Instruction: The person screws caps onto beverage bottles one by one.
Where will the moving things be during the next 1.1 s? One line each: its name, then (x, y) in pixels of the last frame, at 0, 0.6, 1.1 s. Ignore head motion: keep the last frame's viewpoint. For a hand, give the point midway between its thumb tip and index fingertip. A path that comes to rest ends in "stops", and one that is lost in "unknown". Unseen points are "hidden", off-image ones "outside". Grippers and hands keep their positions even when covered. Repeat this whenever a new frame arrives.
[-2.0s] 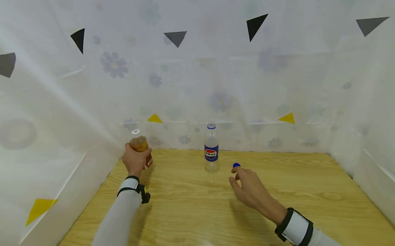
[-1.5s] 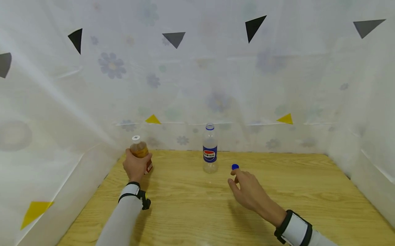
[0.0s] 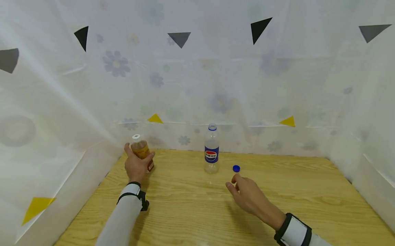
left hand: (143, 148) (144, 122) (183, 113)

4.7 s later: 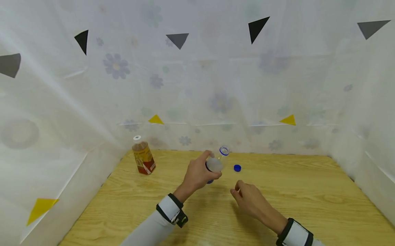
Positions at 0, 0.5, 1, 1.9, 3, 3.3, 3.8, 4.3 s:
blue bottle cap: (237, 168) (237, 168) (237, 168) (237, 166) (239, 160) (241, 154) (241, 159) (240, 172)
right hand: (234, 193) (235, 167) (235, 131) (237, 168) (240, 163) (242, 154) (238, 159) (238, 171)

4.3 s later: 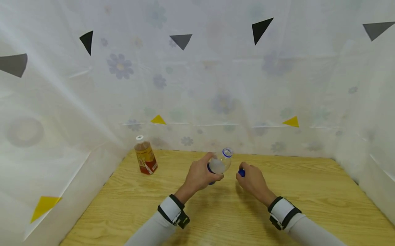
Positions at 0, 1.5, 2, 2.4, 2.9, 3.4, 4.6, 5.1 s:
blue bottle cap: (242, 173) (239, 177) (241, 167) (245, 145) (234, 145) (230, 151) stops
right hand: (240, 172) (238, 179) (239, 168) (243, 147) (232, 146) (229, 151) stops

